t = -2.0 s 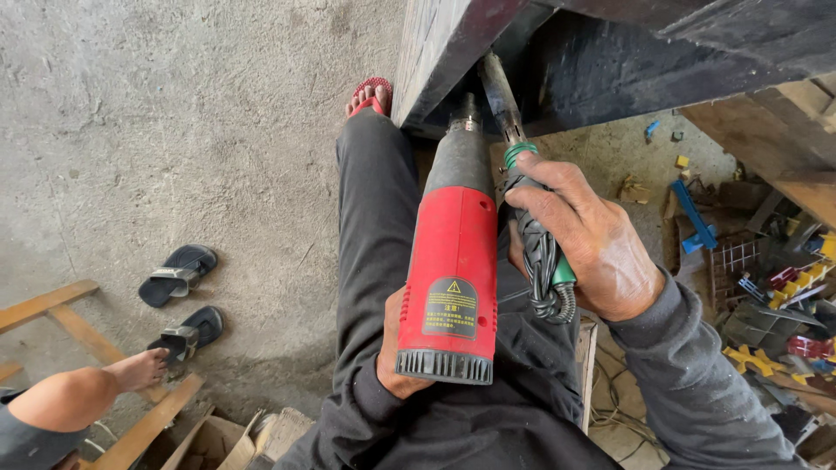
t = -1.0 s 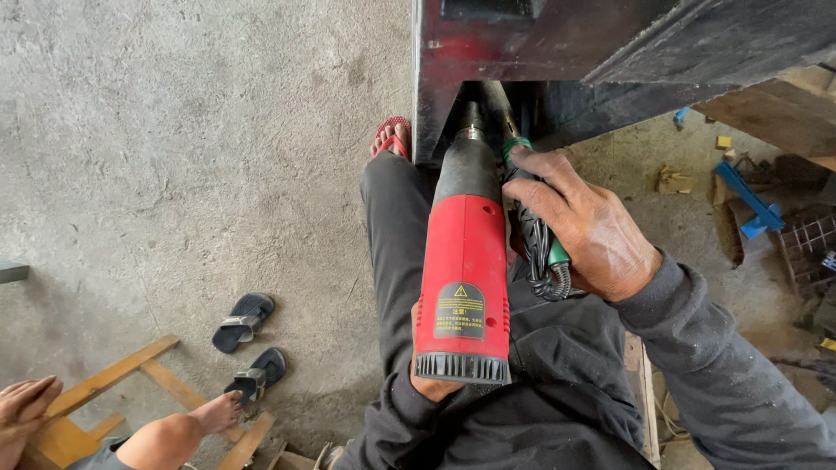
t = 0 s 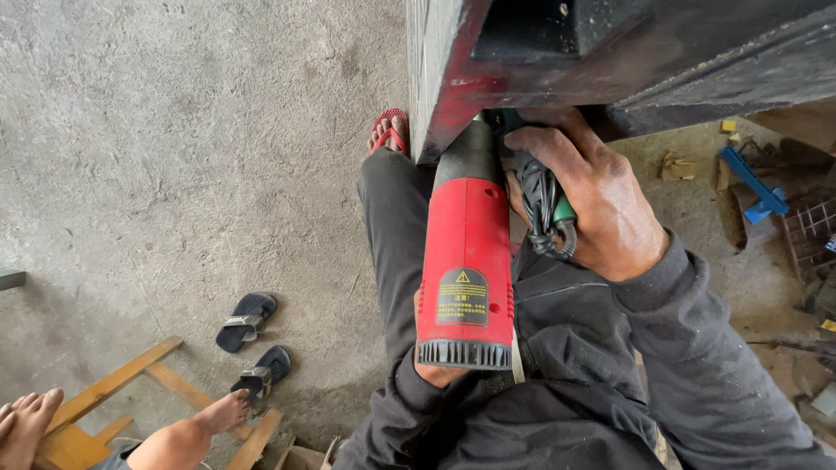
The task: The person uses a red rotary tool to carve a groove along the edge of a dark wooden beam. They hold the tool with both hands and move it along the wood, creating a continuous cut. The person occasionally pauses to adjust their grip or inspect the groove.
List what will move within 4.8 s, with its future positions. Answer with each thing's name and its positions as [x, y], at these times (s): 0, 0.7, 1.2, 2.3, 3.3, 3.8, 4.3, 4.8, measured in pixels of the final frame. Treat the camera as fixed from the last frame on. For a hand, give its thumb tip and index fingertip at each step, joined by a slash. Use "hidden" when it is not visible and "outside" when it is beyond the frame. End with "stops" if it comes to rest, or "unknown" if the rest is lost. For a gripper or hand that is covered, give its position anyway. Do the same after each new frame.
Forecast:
red and grey heat gun: [468, 232] [471, 233] [457, 227] [454, 242] [473, 216] [480, 266] [491, 262] [491, 277]
green-handled soldering iron with wrapped cord: [529, 159] [522, 124] [483, 112] [504, 135] [533, 115] [524, 175] [617, 229] outside
left hand: [439, 279]/[481, 268] [440, 295]/[476, 274] [485, 310]/[481, 286] [443, 284]/[466, 280] [468, 270]/[488, 261] [485, 321]/[491, 302] [514, 327]/[510, 301] [516, 324]/[517, 306]
right hand: [514, 191]/[514, 138] [488, 146]/[505, 94] [467, 137]/[466, 67] [496, 174]/[510, 142] [522, 168]/[530, 122] [527, 233]/[521, 195] [631, 277]/[641, 243] outside

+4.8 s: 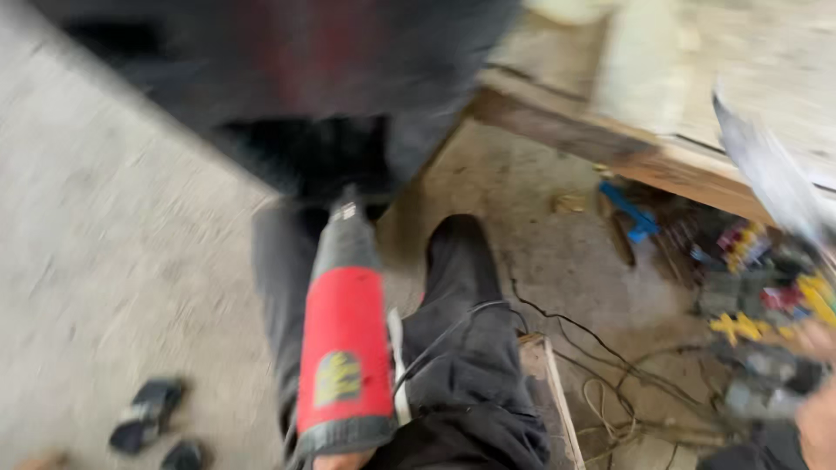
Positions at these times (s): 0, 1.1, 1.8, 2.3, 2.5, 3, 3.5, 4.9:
red and grey heat gun: [345, 313] [373, 286] [387, 350] [425, 297] [444, 231] [433, 274] [434, 270] [438, 161]
green-handled soldering iron with wrapped cord: [810, 222] hidden hidden outside outside outside hidden hidden
left hand: [373, 360]/[377, 342] [425, 354]/[423, 331] [433, 409]/[435, 367] [453, 296]/[481, 263] [534, 266]/[513, 232] [492, 278]/[509, 245] [477, 288]/[506, 256] [442, 262]/[383, 212]

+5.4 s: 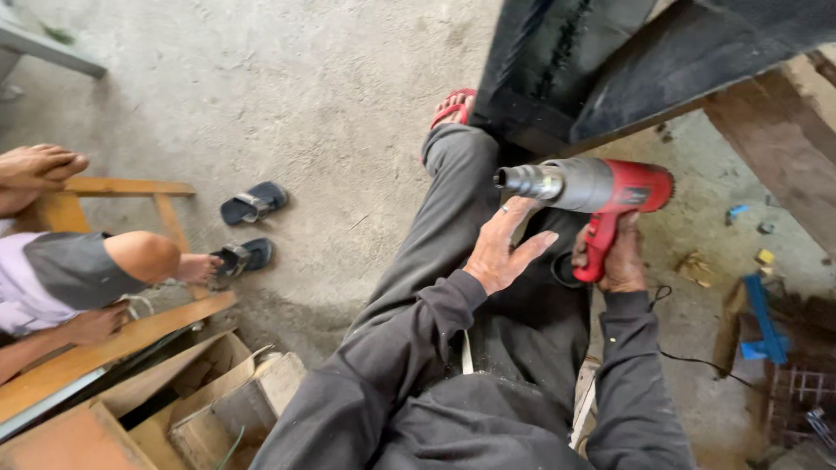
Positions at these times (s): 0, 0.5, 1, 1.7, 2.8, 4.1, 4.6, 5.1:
red and grey heat gun: [598, 187] [585, 196] [575, 195] [555, 203] [548, 199] [565, 201] [578, 296] [587, 300]
left hand: [551, 238]/[542, 196] [547, 243]/[535, 202] [533, 218]/[526, 200] [511, 217]/[508, 200] [541, 237]/[525, 177] [558, 232]/[545, 176] [525, 238]/[563, 234] [516, 267]/[549, 238]
right hand: [647, 200]/[590, 216] [630, 215]/[583, 229] [622, 218]/[573, 230] [592, 229]/[555, 237] [533, 220]/[562, 186] [539, 212]/[556, 187] [506, 348]/[523, 345] [542, 350]/[551, 319]

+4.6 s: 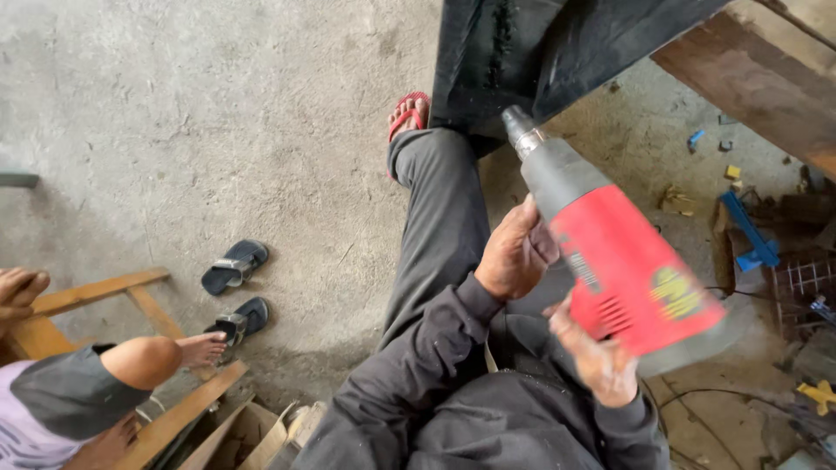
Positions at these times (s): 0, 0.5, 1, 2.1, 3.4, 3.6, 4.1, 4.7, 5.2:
red and grey heat gun: [605, 238] [615, 239] [651, 190] [662, 200] [516, 233] [501, 206] [485, 186] [475, 187] [479, 187]
left hand: [536, 200]/[568, 184] [539, 231]/[557, 193] [643, 265]/[639, 226] [647, 275]/[636, 229] [472, 165]/[539, 164] [465, 167]/[479, 165] [462, 179]/[465, 154] [462, 198]/[443, 160] [461, 133]/[413, 104]
right hand: [552, 312]/[566, 304] [586, 302]/[584, 270] [616, 231]/[633, 205] [628, 234]/[624, 226] [544, 293]/[510, 283] [541, 284]/[507, 274] [483, 283]/[502, 224] [474, 279]/[497, 215] [476, 283]/[496, 216]

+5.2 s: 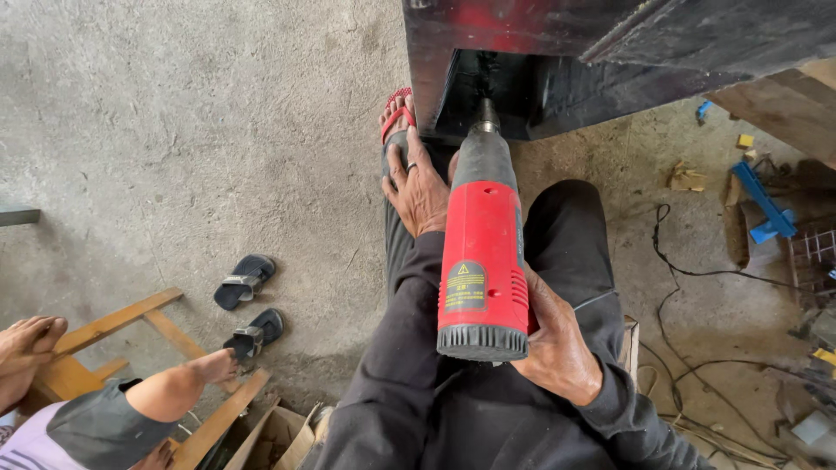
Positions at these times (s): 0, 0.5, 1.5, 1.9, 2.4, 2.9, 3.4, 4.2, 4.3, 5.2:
red and grey heat gun: [483, 227] [494, 215] [473, 246] [491, 232] [499, 205] [496, 173] [498, 144] [496, 151] [497, 150] [491, 247]
left hand: [461, 155]/[409, 129] [454, 139]/[412, 127] [454, 148]/[413, 128] [464, 150]/[414, 131] [465, 151]/[415, 130] [458, 158]/[414, 134] [457, 163]/[416, 136] [452, 176]/[411, 149] stops
right hand: [487, 326]/[503, 257] [517, 309]/[506, 275] [486, 349]/[495, 286] [495, 339]/[511, 274] [508, 312]/[510, 274] [489, 292]/[503, 243] [487, 268]/[502, 222] [490, 263]/[499, 221] [489, 263]/[499, 220] [509, 342]/[505, 302]

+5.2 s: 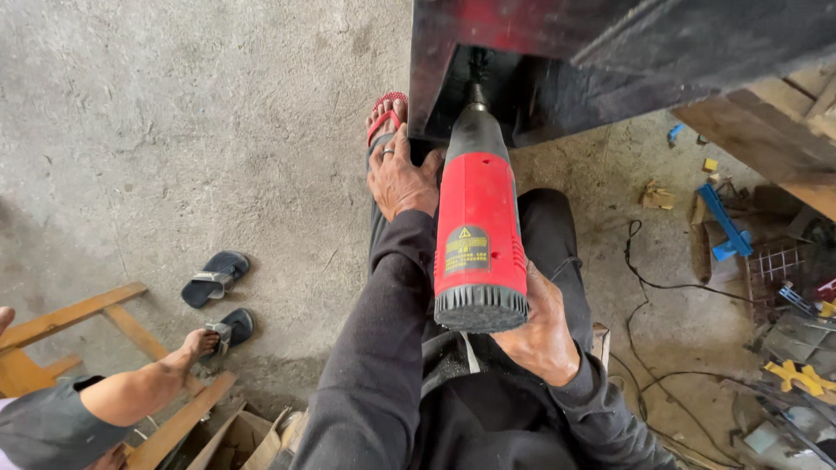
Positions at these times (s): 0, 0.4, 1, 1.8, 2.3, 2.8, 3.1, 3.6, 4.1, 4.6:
red and grey heat gun: [478, 201] [475, 257] [468, 235] [292, 156] [310, 118] [526, 255] [567, 251] [508, 208] [556, 211] [445, 155]
left hand: [442, 152]/[401, 125] [431, 207]/[408, 180] [400, 281]/[453, 264] [381, 308]/[310, 263] [416, 268]/[322, 189] [462, 359]/[456, 261] [511, 287]/[541, 253] [466, 236]/[502, 217] [430, 239]/[434, 202] [320, 358]/[372, 296]
right hand: [495, 292]/[491, 255] [478, 351]/[496, 295] [476, 334]/[497, 271] [401, 205]/[351, 238] [403, 170]/[355, 205] [549, 354]/[511, 316] [554, 349]/[564, 323] [518, 301]/[532, 261] [560, 311]/[548, 285] [529, 235]/[469, 220]

